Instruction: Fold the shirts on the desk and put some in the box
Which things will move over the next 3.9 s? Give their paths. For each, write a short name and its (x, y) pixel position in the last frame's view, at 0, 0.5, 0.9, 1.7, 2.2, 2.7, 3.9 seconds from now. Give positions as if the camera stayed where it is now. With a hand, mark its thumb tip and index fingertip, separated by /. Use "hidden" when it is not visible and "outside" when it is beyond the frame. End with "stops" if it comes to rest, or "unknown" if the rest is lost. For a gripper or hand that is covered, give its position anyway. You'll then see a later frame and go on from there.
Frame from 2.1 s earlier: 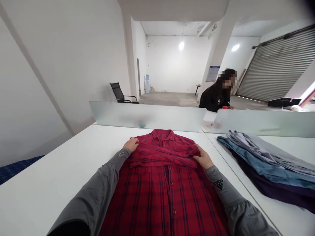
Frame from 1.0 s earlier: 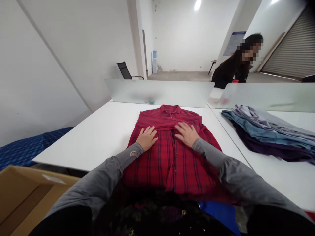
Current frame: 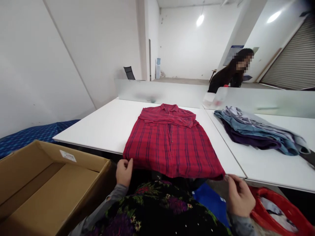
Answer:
red plaid shirt: (170, 138) (171, 142) (170, 133) (169, 123) (168, 140) (168, 139) (172, 135)
left hand: (132, 159)/(129, 164) (131, 166)/(134, 160) (127, 131)/(128, 130) (144, 132)/(152, 125) (138, 154)/(146, 145) (159, 121)/(159, 117) (168, 147)/(170, 137)
right hand: (227, 178)/(227, 174) (227, 185)/(219, 178) (230, 137)/(226, 137) (192, 135)/(186, 126) (204, 160)/(195, 148) (189, 126)/(187, 120) (198, 129)/(198, 127)

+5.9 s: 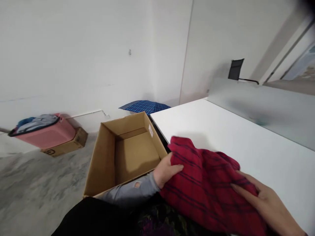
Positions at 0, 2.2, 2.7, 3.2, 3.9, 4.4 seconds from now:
left hand: (187, 167)/(184, 157) (236, 218)/(250, 213) unknown

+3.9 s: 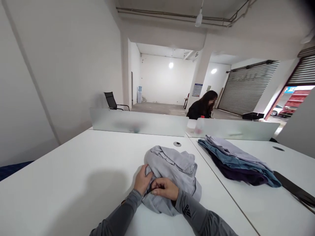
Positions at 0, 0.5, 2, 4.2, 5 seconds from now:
light grey button-up shirt: (172, 176) (173, 176) (172, 166) (179, 160) (161, 189)
left hand: (150, 171)/(149, 165) (152, 170)/(150, 166) (155, 176)/(159, 170) (146, 126)/(150, 124) (162, 137)/(163, 138)
right hand: (151, 193)/(154, 192) (155, 202)/(153, 191) (163, 187)/(157, 173) (225, 148)/(222, 143) (185, 186)/(173, 170)

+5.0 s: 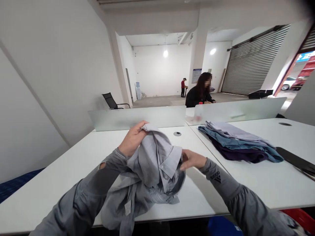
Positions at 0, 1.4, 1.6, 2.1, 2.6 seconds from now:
light grey button-up shirt: (150, 174) (148, 161) (141, 170) (151, 175) (151, 180)
left hand: (151, 128)/(152, 128) (41, 131)/(43, 123) (88, 127)/(85, 124) (122, 175)/(118, 172) (115, 157)/(113, 161)
right hand: (179, 169)/(168, 157) (205, 93)/(207, 82) (175, 109)/(173, 99) (185, 154)/(189, 154) (195, 153)/(196, 157)

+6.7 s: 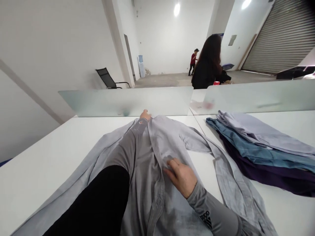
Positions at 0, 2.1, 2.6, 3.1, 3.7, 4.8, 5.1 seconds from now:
light grey button-up shirt: (157, 177) (131, 178) (136, 178) (137, 182) (134, 187) (128, 208) (118, 216)
left hand: (153, 113)/(151, 110) (53, 170)/(56, 170) (52, 171)/(55, 172) (47, 169)/(44, 165) (71, 234)/(70, 221) outside outside

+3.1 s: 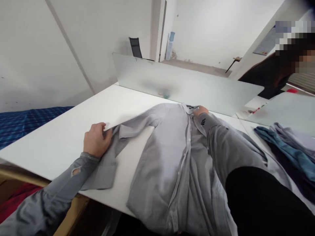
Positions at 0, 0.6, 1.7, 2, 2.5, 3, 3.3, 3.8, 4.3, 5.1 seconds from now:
light grey button-up shirt: (185, 167) (203, 174) (208, 193) (207, 198) (199, 186) (212, 205) (207, 197) (206, 194) (183, 165) (179, 161)
left hand: (111, 130)/(107, 125) (145, 193)/(140, 181) outside outside outside/(217, 215) outside outside (169, 208)/(174, 196) (164, 123)/(163, 116) (163, 114)/(162, 109)
right hand: (194, 109)/(197, 107) (180, 221)/(161, 205) outside outside outside outside outside outside (209, 132)/(210, 126) (188, 115)/(189, 115)

